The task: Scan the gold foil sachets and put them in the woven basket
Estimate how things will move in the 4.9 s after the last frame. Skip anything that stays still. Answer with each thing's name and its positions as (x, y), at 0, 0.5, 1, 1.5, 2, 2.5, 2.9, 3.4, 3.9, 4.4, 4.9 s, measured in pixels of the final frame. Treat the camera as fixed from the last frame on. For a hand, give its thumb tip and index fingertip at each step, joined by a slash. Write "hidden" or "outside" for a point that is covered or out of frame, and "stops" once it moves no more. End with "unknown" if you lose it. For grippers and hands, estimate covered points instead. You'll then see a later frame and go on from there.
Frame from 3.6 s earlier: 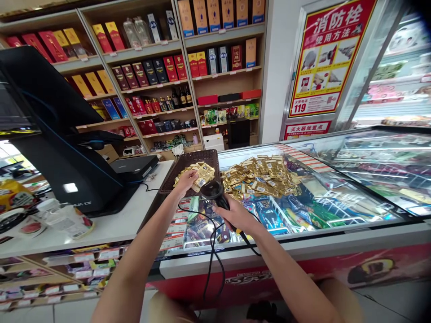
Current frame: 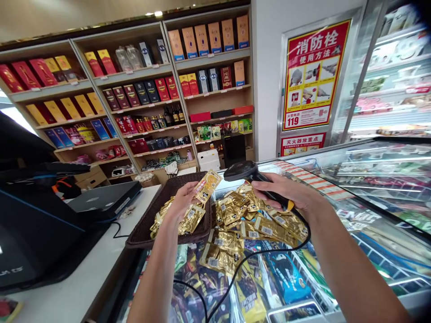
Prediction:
gold foil sachet: (207, 187) (180, 188) (205, 186) (205, 187) (189, 191) hidden hidden hidden hidden hidden hidden
gold foil sachet: hidden hidden hidden hidden hidden hidden hidden (236, 223) (223, 204) (201, 180) (203, 180)
left hand: (200, 190)/(200, 186) (170, 182)/(186, 184) (209, 199)/(206, 201) (210, 199)/(207, 202) (195, 202)/(189, 202) (230, 227)/(230, 218) (232, 240)/(227, 210) (239, 225)/(228, 210) (217, 200)/(218, 203) (194, 181)/(192, 184) (196, 181)/(193, 184)
right hand: (250, 185)/(256, 191) (251, 184)/(260, 191) (247, 193)/(253, 194) (244, 196)/(252, 197) (244, 195)/(252, 196) (245, 195)/(254, 196) (250, 193)/(259, 194) (249, 194)/(258, 194) (250, 193)/(259, 194) (247, 190)/(256, 194) (245, 194)/(250, 197)

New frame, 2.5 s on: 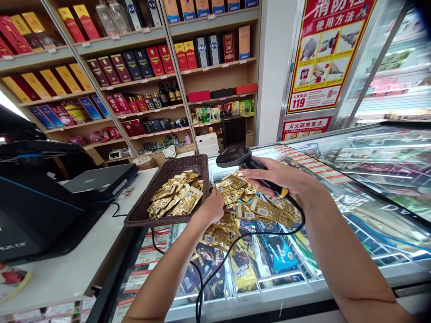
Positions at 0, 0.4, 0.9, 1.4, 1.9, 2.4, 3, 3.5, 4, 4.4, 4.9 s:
black corded barcode scanner: (240, 157) (246, 154) (244, 156) (246, 154) (244, 153) (242, 158) (239, 159) (250, 153) (259, 147) (258, 147) (255, 149)
gold foil sachet: hidden hidden (232, 204) (219, 186) (197, 161) (199, 162) (189, 162) hidden hidden hidden hidden
gold foil sachet: hidden hidden hidden hidden hidden hidden hidden (216, 234) (224, 237) (226, 235) (235, 197)
left hand: (225, 208)/(226, 200) (227, 219)/(224, 193) (235, 206)/(224, 192) (213, 182)/(214, 186) (189, 162)/(187, 165) (191, 163)/(188, 166) (180, 163)/(179, 166) (219, 212)/(219, 205) (219, 239)/(226, 227) (218, 241)/(229, 218) (234, 202)/(233, 199)
right hand: (243, 176)/(252, 177) (249, 174)/(258, 175) (246, 175)/(256, 176) (248, 174)/(257, 175) (245, 171)/(254, 175) (243, 175)/(247, 178) (240, 177)/(249, 180) (252, 171)/(261, 176) (262, 166)/(268, 168) (263, 167)/(267, 169) (260, 169)/(266, 172)

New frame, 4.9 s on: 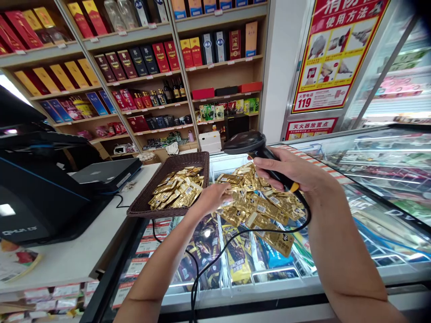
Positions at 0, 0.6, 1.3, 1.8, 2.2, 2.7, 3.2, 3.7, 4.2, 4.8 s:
black corded barcode scanner: (252, 145) (227, 164) (226, 165) (223, 167) (230, 161) (245, 152) (243, 152) (236, 157) (225, 162) (232, 157)
gold foil sachet: (232, 193) (193, 168) (193, 169) (192, 170) (179, 177) hidden hidden hidden hidden hidden
gold foil sachet: hidden hidden hidden hidden hidden (239, 203) (236, 202) (193, 157) (196, 159) (175, 162)
left hand: (232, 197)/(231, 195) (190, 164)/(188, 170) (190, 165)/(187, 171) (190, 165)/(189, 170) (176, 172)/(175, 173) (236, 204)/(232, 189) (229, 196)/(232, 193) (189, 163)/(185, 164) (191, 163)/(187, 164) (173, 163)/(170, 165)
right hand: (255, 165)/(262, 168) (230, 181)/(240, 182) (228, 184)/(234, 184) (225, 186)/(230, 186) (231, 180)/(240, 180) (245, 171)/(255, 173) (244, 171)/(253, 173) (236, 175)/(244, 176) (223, 180)/(231, 180) (228, 175)/(238, 176)

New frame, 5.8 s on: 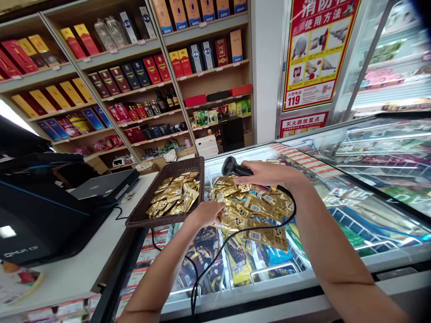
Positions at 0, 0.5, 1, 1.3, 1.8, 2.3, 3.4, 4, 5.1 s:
black corded barcode scanner: (234, 168) (222, 164) (214, 171) (220, 167) (233, 158) (239, 153) (210, 171) (241, 157) (243, 150)
gold foil sachet: (232, 220) (189, 175) (187, 175) (181, 176) hidden hidden hidden hidden hidden
gold foil sachet: hidden hidden hidden hidden hidden (230, 208) (190, 172) hidden hidden
gold foil sachet: hidden hidden hidden hidden hidden hidden (255, 239) (255, 239) (209, 176)
left hand: (220, 225)/(223, 215) (187, 175)/(186, 179) (184, 175)/(184, 178) (179, 175)/(178, 179) (202, 180)/(203, 175) (230, 211)/(223, 196) (183, 170)/(182, 171) (170, 173)/(166, 170) (207, 182)/(205, 180)
right hand: (233, 184)/(243, 180) (221, 180)/(227, 180) (215, 189)/(220, 187) (219, 185)/(227, 183) (229, 175)/(238, 174) (235, 171)/(243, 169) (211, 187)/(221, 188) (236, 173)/(246, 172) (241, 169)/(252, 168)

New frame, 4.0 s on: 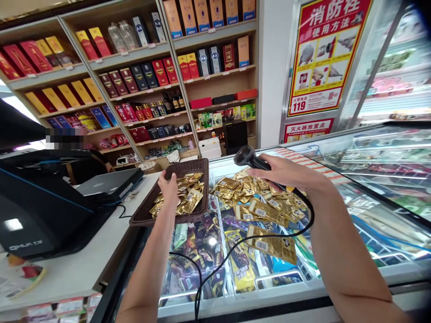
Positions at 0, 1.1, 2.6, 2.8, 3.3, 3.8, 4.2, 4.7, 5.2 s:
black corded barcode scanner: (250, 159) (254, 152) (233, 168) (231, 168) (240, 162) (263, 147) (272, 141) (258, 149) (223, 171)
gold foil sachet: (264, 242) (218, 177) (190, 173) (191, 174) (184, 173) hidden hidden hidden hidden
gold foil sachet: hidden hidden hidden hidden hidden (257, 213) (281, 208) (251, 185) (190, 176)
left hand: (176, 172)/(172, 170) (214, 183)/(210, 181) (189, 173)/(188, 173) (188, 173)/(188, 173) (181, 174)/(180, 174) (190, 178)/(187, 171) (270, 212)/(272, 203) (238, 185)/(236, 186) (188, 172)/(187, 176)
right hand: (245, 175)/(255, 174) (252, 171)/(261, 171) (236, 185)/(244, 187) (235, 185)/(244, 187) (240, 181)/(248, 180) (256, 165)/(265, 163) (264, 161)/(270, 158) (253, 166)/(262, 166) (222, 187)/(233, 186)

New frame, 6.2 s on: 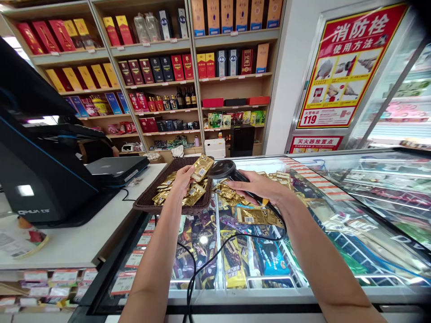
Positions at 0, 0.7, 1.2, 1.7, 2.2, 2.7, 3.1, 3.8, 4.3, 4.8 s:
black corded barcode scanner: (227, 170) (234, 166) (269, 148) (275, 145) (267, 148) (247, 155) (247, 154) (252, 164) (266, 164) (263, 167)
gold foil sachet: hidden hidden hidden (230, 196) (218, 167) (205, 161) (207, 164) (187, 171) hidden hidden
gold foil sachet: hidden hidden hidden hidden hidden (253, 215) (253, 215) (253, 215) (253, 215) (249, 205)
left hand: (199, 166)/(197, 169) (196, 165)/(194, 169) (233, 187)/(228, 179) (233, 201)/(229, 192) (218, 171)/(216, 171) (207, 168)/(201, 161) (208, 170)/(203, 164) (184, 175)/(182, 172) (244, 204)/(240, 199) (240, 203)/(236, 202)
right hand: (226, 186)/(237, 189) (232, 181)/(243, 185) (261, 160)/(269, 166) (268, 161)/(273, 165) (261, 164)/(271, 168) (245, 168)/(253, 176) (243, 170)/(253, 176) (249, 180)/(259, 180) (261, 181)/(273, 180) (258, 180)/(271, 185)

